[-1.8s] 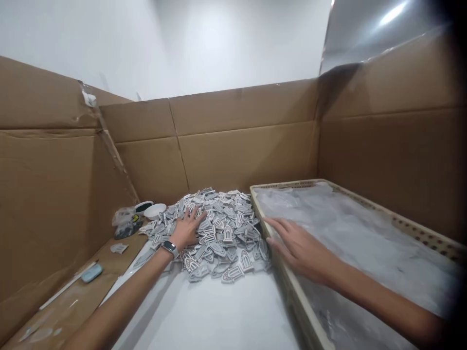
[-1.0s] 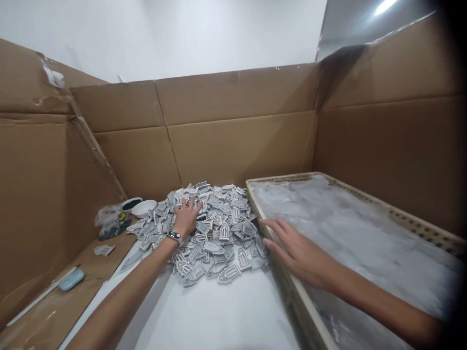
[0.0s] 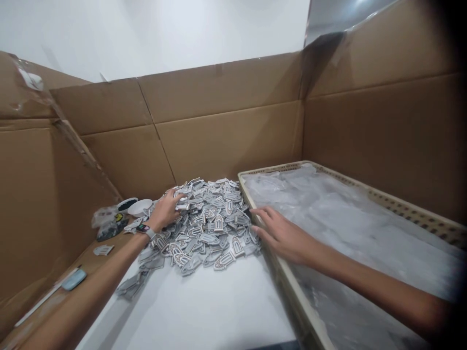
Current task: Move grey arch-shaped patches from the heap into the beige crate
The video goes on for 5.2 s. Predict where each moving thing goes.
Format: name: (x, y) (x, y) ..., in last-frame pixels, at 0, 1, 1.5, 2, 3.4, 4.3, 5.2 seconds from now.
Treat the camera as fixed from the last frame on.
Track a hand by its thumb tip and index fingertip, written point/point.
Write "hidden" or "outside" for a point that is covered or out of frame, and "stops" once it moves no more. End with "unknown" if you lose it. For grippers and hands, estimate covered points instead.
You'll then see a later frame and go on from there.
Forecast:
handful of grey arch-shaped patches: (177, 204) (205, 192) (231, 184) (231, 183) (226, 187) (232, 189) (231, 189)
grey arch-shaped patch: hidden hidden (239, 169) (238, 162) (252, 192) hidden hidden
left hand: (175, 209)/(185, 196) (207, 190)/(201, 181) (232, 181)/(224, 174) (231, 182)/(223, 174) (225, 185)/(218, 177) (233, 184)/(226, 174) (225, 179)/(225, 176)
right hand: (255, 225)/(249, 214) (229, 188)/(231, 177) (244, 169)/(240, 165) (237, 161)/(236, 158) (255, 195)/(250, 195) (232, 170)/(232, 173) (234, 171)/(234, 175)

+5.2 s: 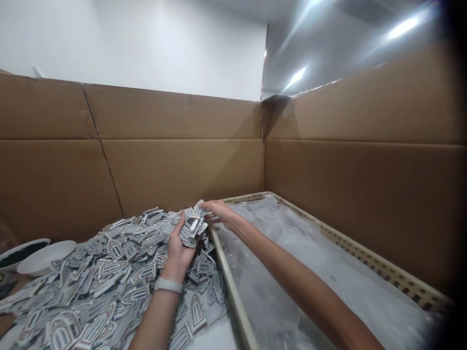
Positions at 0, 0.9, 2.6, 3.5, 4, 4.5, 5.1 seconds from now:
grey arch-shaped patch: (201, 206) (225, 204) hidden hidden hidden hidden hidden
grey arch-shaped patch: hidden hidden (210, 199) (235, 210) (234, 220) (226, 217) (223, 216)
left hand: (187, 215)/(188, 210) (190, 223)/(186, 216) (196, 223)/(190, 220) stops
right hand: (199, 205)/(199, 209) (222, 199)/(224, 202) (208, 199)/(208, 200) (233, 207)/(233, 208) (233, 220)/(234, 220) (226, 218)/(224, 217) (220, 213)/(219, 215)

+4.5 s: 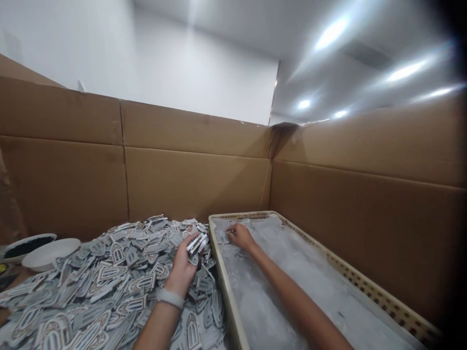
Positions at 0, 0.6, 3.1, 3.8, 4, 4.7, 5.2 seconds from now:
grey arch-shaped patch: hidden hidden (210, 235) (250, 222) (251, 225) hidden hidden
grey arch-shaped patch: hidden hidden hidden hidden hidden (202, 248) (228, 225)
right hand: (229, 234)/(227, 233) (224, 227)/(222, 230) (210, 233)/(212, 236) (247, 219)/(250, 220) (250, 226)/(251, 226) (210, 235)/(209, 229) (225, 222)/(226, 220)

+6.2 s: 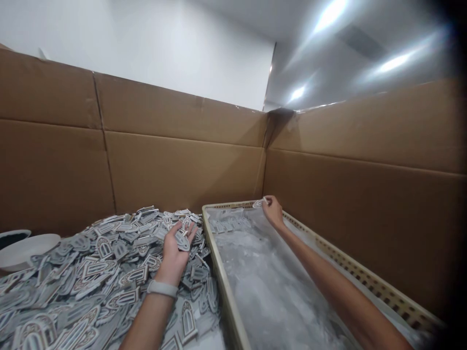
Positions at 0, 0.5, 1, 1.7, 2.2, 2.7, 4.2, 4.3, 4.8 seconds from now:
handful of grey arch-shaped patches: (184, 237) (182, 239) (184, 239) (185, 240) (184, 239) (195, 241) (203, 230) stops
grey arch-shaped patch: (259, 204) (253, 217) (249, 212) (252, 225) (248, 223) hidden hidden hidden hidden
grey arch-shaped patch: hidden hidden hidden hidden hidden (204, 218) (260, 222) (260, 223) hidden
left hand: (184, 226)/(180, 224) (184, 225)/(180, 223) (184, 226)/(181, 224) (184, 226)/(180, 224) (186, 225)/(182, 223) (207, 217)/(208, 218) (219, 230)/(214, 228) stops
right hand: (264, 202)/(262, 199) (255, 219)/(254, 217) (248, 208)/(250, 216) (255, 226)/(249, 226) (255, 226)/(247, 224) (205, 218)/(195, 210) (260, 221)/(262, 225) (261, 222)/(261, 225) (212, 222)/(212, 219)

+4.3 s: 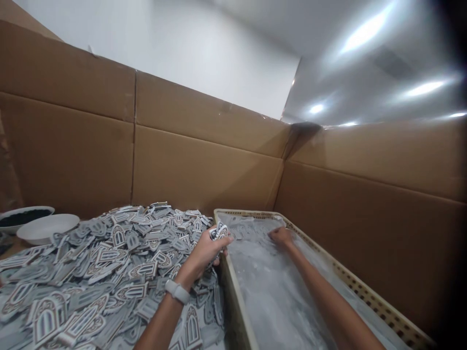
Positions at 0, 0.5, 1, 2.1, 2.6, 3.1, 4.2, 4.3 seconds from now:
handful of grey arch-shaped patches: (219, 234) (217, 234) (219, 242) (213, 247) (212, 237) (212, 239) (199, 253) (199, 253)
grey arch-shaped patch: (221, 231) (220, 230) (229, 233) (284, 219) hidden hidden hidden hidden
left hand: (235, 237)/(229, 234) (234, 240)/(229, 234) (236, 230)/(232, 233) (230, 220)/(227, 226) (227, 217)/(223, 224) (226, 217)/(222, 224) (205, 216)/(208, 228) (204, 215)/(207, 228)
right hand: (272, 235)/(272, 238) (229, 227)/(227, 224) (226, 235)/(229, 231) (280, 212)/(281, 217) unknown

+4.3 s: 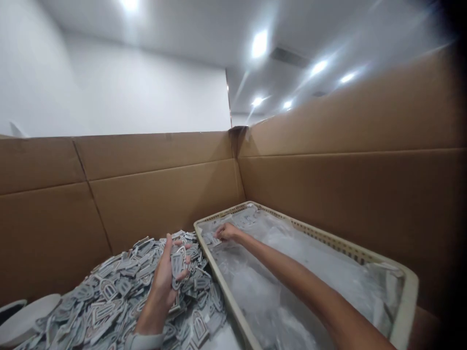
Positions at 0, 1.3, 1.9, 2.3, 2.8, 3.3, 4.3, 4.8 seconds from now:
grey arch-shaped patch: hidden (214, 225) (224, 245) stops
grey arch-shaped patch: hidden (187, 261) (182, 261) (187, 263) (198, 250) (229, 239) (236, 228) (234, 240)

